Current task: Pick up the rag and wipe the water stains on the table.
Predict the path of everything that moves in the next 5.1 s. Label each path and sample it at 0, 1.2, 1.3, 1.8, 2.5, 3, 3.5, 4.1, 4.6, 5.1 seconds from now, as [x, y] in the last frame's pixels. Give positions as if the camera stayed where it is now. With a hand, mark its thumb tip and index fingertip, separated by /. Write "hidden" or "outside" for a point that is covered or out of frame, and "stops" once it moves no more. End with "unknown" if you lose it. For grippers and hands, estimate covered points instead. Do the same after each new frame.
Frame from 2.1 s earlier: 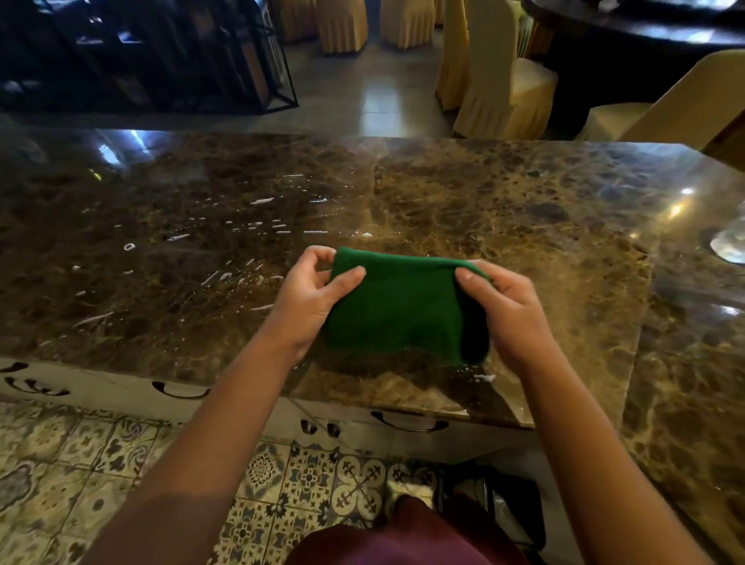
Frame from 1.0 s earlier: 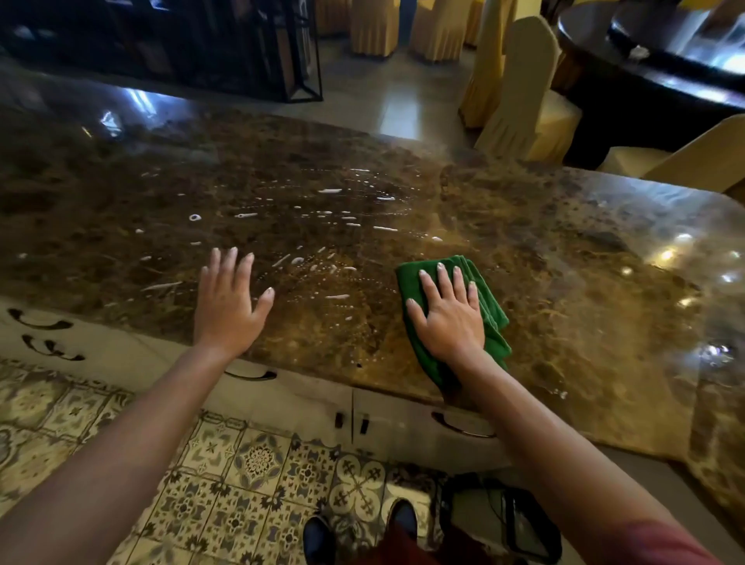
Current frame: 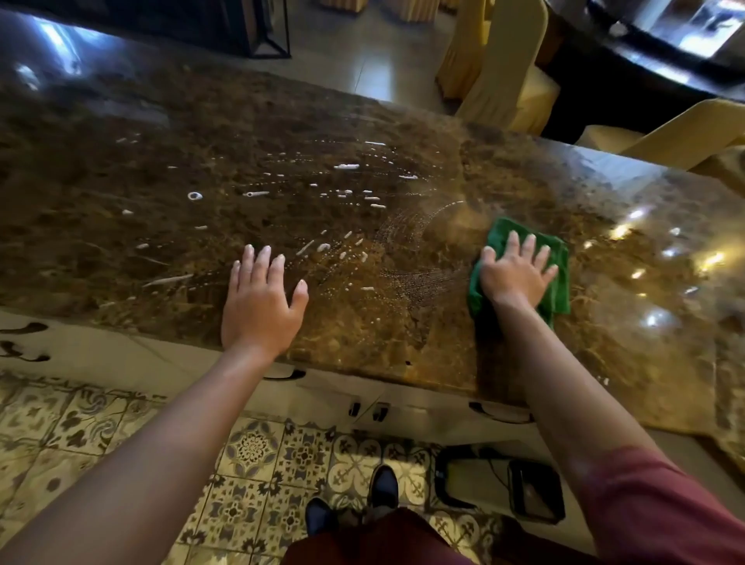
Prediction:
green cleaning rag: [520, 270] [454, 248] [469, 208] [372, 235] [344, 221] [428, 222] [437, 318] [385, 293] [412, 285] [439, 276]
left hand: [300, 282]/[275, 257] [296, 277]/[268, 251] [295, 277]/[268, 253] [290, 275]/[263, 250] [291, 279]/[263, 257] [291, 279]/[258, 249] stops
right hand: [488, 249]/[514, 237] [420, 238]/[428, 212] [437, 194]/[452, 176] [334, 237]/[332, 210] [305, 213]/[312, 190] [388, 207]/[409, 189] [391, 310]/[409, 274] [342, 286]/[355, 251] [373, 268]/[395, 239] [394, 258]/[422, 231]

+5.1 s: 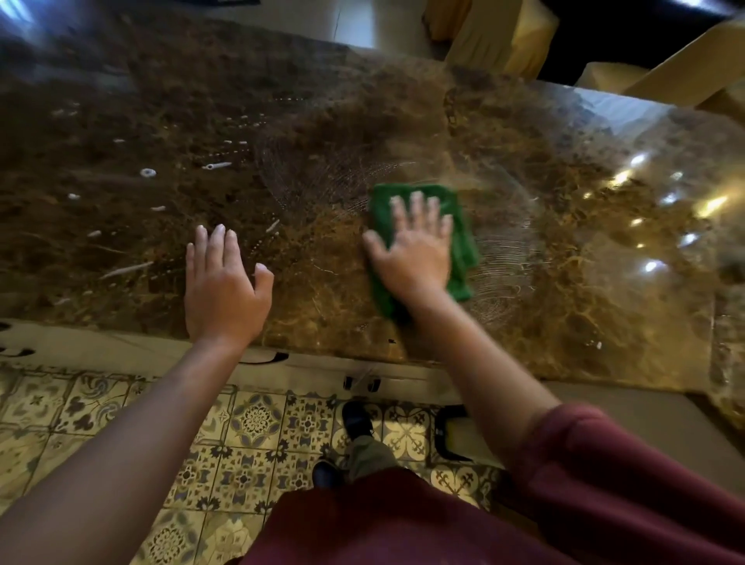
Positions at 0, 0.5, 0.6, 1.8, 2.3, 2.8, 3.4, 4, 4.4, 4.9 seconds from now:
green cleaning rag: [421, 245] [428, 221] [487, 196] [537, 292] [498, 193] [537, 301] [449, 323] [453, 319] [426, 238] [411, 106]
left hand: [256, 264]/[223, 232] [256, 262]/[222, 233] [257, 265]/[225, 234] [262, 264]/[222, 230] [266, 265]/[227, 235] [261, 264]/[226, 232] [258, 264]/[225, 233] [261, 263]/[226, 231] [256, 248]/[228, 222] [194, 203]/[150, 179]
right hand: [371, 229]/[402, 197] [475, 192]/[464, 179] [545, 186]/[532, 164] [495, 280]/[504, 248] [466, 176]/[481, 161] [503, 284]/[515, 255] [414, 321]/[416, 286] [415, 312]/[419, 279] [387, 226]/[398, 196] [380, 93]/[397, 81]

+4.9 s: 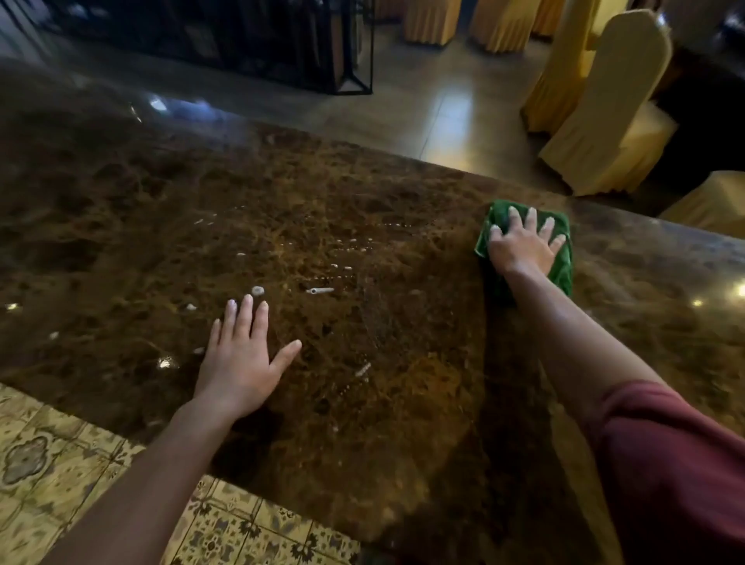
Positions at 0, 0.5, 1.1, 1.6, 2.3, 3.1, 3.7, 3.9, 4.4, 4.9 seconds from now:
green cleaning rag: [526, 242] [407, 350] [399, 335] [349, 393] [376, 366] [400, 199] [256, 288] [312, 332] [349, 267] [305, 369]
left hand: [293, 336]/[258, 297] [295, 345]/[261, 302] [294, 340]/[257, 302] [217, 314]/[204, 283] [139, 315]/[123, 292] [136, 313]/[121, 290] stops
right hand: [495, 228]/[512, 214] [363, 367]/[353, 332] [350, 333]/[359, 300] [359, 355]/[350, 330] [325, 365]/[352, 335] [363, 194]/[380, 183] [221, 324]/[226, 296] [282, 367]/[293, 333] [311, 280]/[324, 252] [335, 346]/[318, 323]

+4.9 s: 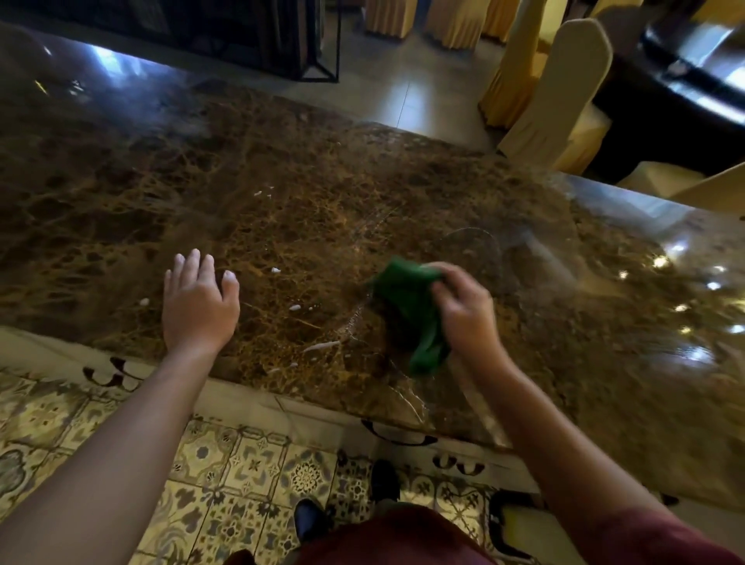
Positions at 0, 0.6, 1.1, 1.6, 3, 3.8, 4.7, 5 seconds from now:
green cleaning rag: [412, 309] [481, 275] [362, 239] [486, 275] [335, 362] [406, 303] [348, 335] [225, 324]
left hand: [225, 272]/[201, 259] [228, 274]/[201, 259] [226, 275]/[203, 258] [228, 274]/[202, 258] [227, 276]/[200, 259] [225, 276]/[200, 259] [84, 255]/[66, 233] [86, 252]/[78, 233]
right hand: [437, 287]/[422, 269] [463, 259]/[475, 241] [339, 238]/[339, 218] [463, 258]/[476, 239] [336, 345]/[323, 317] [404, 286]/[414, 259] [336, 325]/[352, 296] [207, 313]/[235, 282]

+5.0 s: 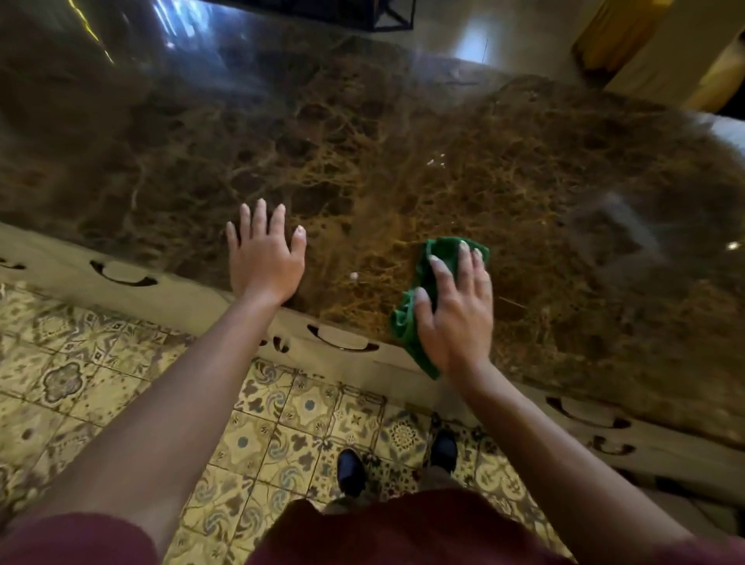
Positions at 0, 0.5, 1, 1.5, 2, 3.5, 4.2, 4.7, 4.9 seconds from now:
green cleaning rag: [433, 301] [389, 270] [409, 168] [397, 159] [469, 200] [421, 163] [560, 207] [494, 265] [451, 312]
left hand: [297, 227]/[276, 207] [292, 228]/[276, 208] [292, 229]/[274, 205] [356, 217]/[334, 192] [361, 216]/[339, 192] [355, 217]/[333, 194] stops
right hand: [420, 290]/[437, 259] [373, 308]/[371, 267] [383, 157]/[418, 144] [391, 174]/[378, 154] [449, 199]/[448, 184] [442, 180]/[423, 161] [579, 215]/[576, 192] [518, 268]/[508, 261] [474, 318]/[464, 316]

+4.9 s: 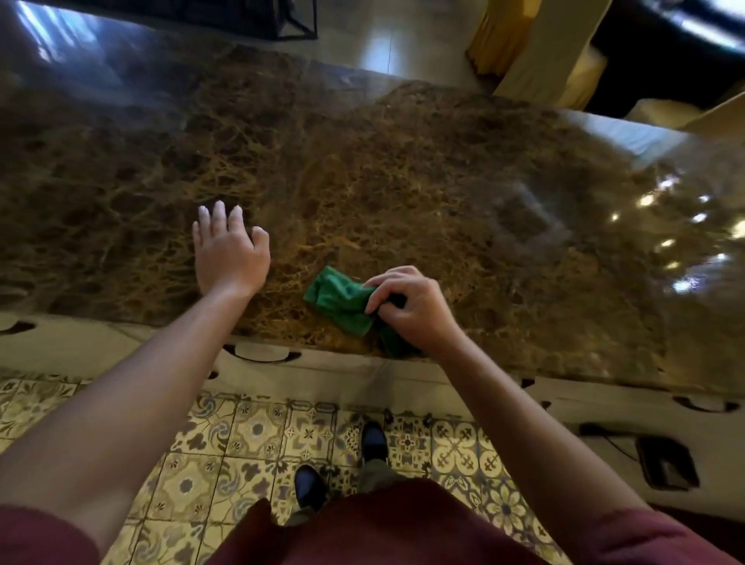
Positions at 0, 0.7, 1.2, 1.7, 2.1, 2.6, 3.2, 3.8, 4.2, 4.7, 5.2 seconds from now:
green cleaning rag: [359, 306] [358, 370] [434, 325] [463, 383] [629, 406] outside outside outside outside outside outside
left hand: [254, 225]/[231, 207] [273, 236]/[270, 221] [276, 252]/[262, 227] [387, 289]/[392, 275] [637, 366]/[608, 353] outside outside outside outside outside outside
right hand: [382, 309]/[370, 308] [377, 360]/[364, 357] [440, 323]/[432, 312] [477, 378]/[470, 365] [644, 412]/[655, 370] outside outside outside outside outside outside

